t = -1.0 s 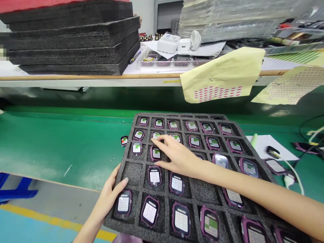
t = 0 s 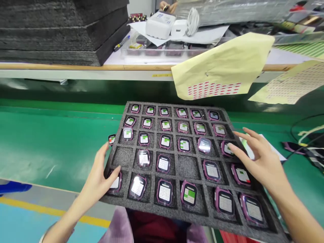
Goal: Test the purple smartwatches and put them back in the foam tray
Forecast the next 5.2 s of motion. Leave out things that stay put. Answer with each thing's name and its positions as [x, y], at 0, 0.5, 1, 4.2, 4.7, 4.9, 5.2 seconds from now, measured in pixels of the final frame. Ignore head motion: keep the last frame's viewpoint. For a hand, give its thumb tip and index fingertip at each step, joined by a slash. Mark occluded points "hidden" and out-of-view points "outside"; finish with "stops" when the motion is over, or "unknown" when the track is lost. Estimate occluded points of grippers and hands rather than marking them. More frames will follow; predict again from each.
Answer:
black foam tray: [175, 159] [180, 168] stops
purple smartwatch: [144, 157] [147, 159] [151, 144] hidden hidden hidden [90, 163]
purple smartwatch: [163, 163] [164, 164] [180, 149] hidden [236, 153] [186, 143] [183, 144]
left hand: [120, 165]/[113, 143] [144, 165]/[147, 155] [155, 154]/[155, 137] unknown
right hand: [233, 145]/[230, 133] [163, 171]/[164, 161] [179, 164]/[175, 139] unknown

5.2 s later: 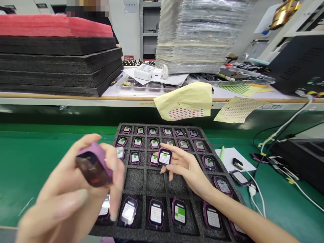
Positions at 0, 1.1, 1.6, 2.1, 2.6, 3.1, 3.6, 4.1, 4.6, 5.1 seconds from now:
purple smartwatch: [94, 166] [149, 170] [149, 164] [147, 160] [144, 163] [143, 164] [133, 169] [132, 182] stops
purple smartwatch: [165, 157] [167, 160] [168, 161] [166, 160] [166, 164] [163, 164] [152, 172] [153, 183] stops
purple smartwatch: [105, 207] [105, 207] [105, 207] [105, 207] [105, 207] [105, 207] [105, 207] [105, 207] [106, 216] [133, 213]
purple smartwatch: [197, 185] [197, 185] [197, 185] [197, 185] [197, 185] [197, 185] [197, 185] [197, 185] [194, 186] [200, 172]
left hand: [90, 184]/[98, 139] [161, 179]/[159, 149] [155, 163]/[159, 145] [158, 170]/[156, 141] [154, 161]/[156, 144] [153, 177]/[154, 145] [142, 182]/[138, 147] [123, 192]/[129, 174] [102, 211]/[106, 197] [124, 185]/[126, 166]
right hand: [167, 164]/[162, 143] [167, 159]/[162, 147] [169, 157]/[162, 149] [166, 165]/[161, 146] [168, 158]/[160, 152] [162, 170]/[158, 151] [154, 181]/[147, 162] [217, 189]/[207, 181] [194, 194]/[193, 177] [208, 183]/[194, 160]

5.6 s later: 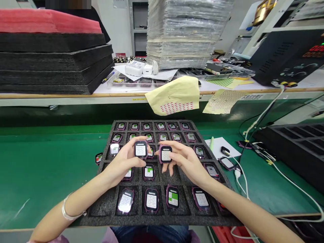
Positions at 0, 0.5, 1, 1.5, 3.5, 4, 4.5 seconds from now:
purple smartwatch: [141, 150] [143, 153] [143, 155] [142, 156] hidden hidden [118, 158]
purple smartwatch: [166, 154] [167, 157] [166, 158] [170, 163] hidden hidden [164, 151]
left hand: [147, 161]/[148, 139] [147, 149]/[152, 141] [145, 157]/[150, 138] [144, 159]/[149, 140] unknown
right hand: [166, 153]/[160, 143] [169, 152]/[161, 145] [164, 165]/[161, 145] [168, 159]/[163, 151] unknown

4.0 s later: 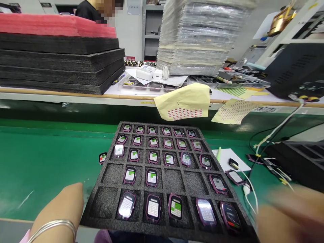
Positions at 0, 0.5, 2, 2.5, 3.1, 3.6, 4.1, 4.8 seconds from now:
purple smartwatch: hidden [128, 162] [149, 164] [145, 165] [146, 164] [125, 183] [103, 202] [106, 205]
purple smartwatch: hidden [171, 159] [172, 162] [171, 164] [171, 163] [201, 176] [197, 185] [197, 185]

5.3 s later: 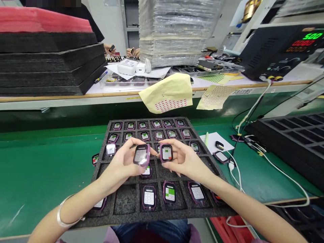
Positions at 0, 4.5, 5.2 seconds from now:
right hand: [164, 164]/[161, 144] [170, 158]/[164, 138] [167, 153]/[163, 144]

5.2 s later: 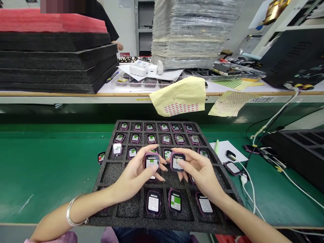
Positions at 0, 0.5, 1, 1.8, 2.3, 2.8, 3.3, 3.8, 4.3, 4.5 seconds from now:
purple smartwatch: [151, 163] [151, 161] [149, 163] [150, 164] [140, 193] [130, 204] [132, 205] [135, 206] stops
purple smartwatch: [178, 162] [174, 161] [175, 166] [176, 167] [215, 167] [218, 178] [218, 179] [218, 179] hidden hidden
purple smartwatch: [153, 202] [153, 202] [153, 202] [153, 202] [153, 202] [153, 202] [156, 208] [160, 180] [155, 165] [156, 168]
purple smartwatch: hidden hidden hidden hidden [227, 206] [227, 206] [229, 210] [242, 184] [185, 168] [183, 171]
left hand: [158, 165]/[160, 146] [160, 171]/[158, 142] [158, 166]/[158, 145] [160, 172]/[155, 143] [143, 201]/[148, 175] [133, 213]/[136, 194] [151, 210]/[153, 197] [162, 193]/[165, 168] [156, 177]/[160, 154] [157, 178]/[161, 157]
right hand: [177, 160]/[172, 150] [174, 166]/[170, 147] [176, 162]/[170, 152] [177, 179]/[171, 152] [213, 172]/[209, 157] [223, 186]/[211, 168] [231, 217]/[216, 197] [235, 192]/[230, 167] [185, 176]/[180, 152] [186, 178]/[178, 156]

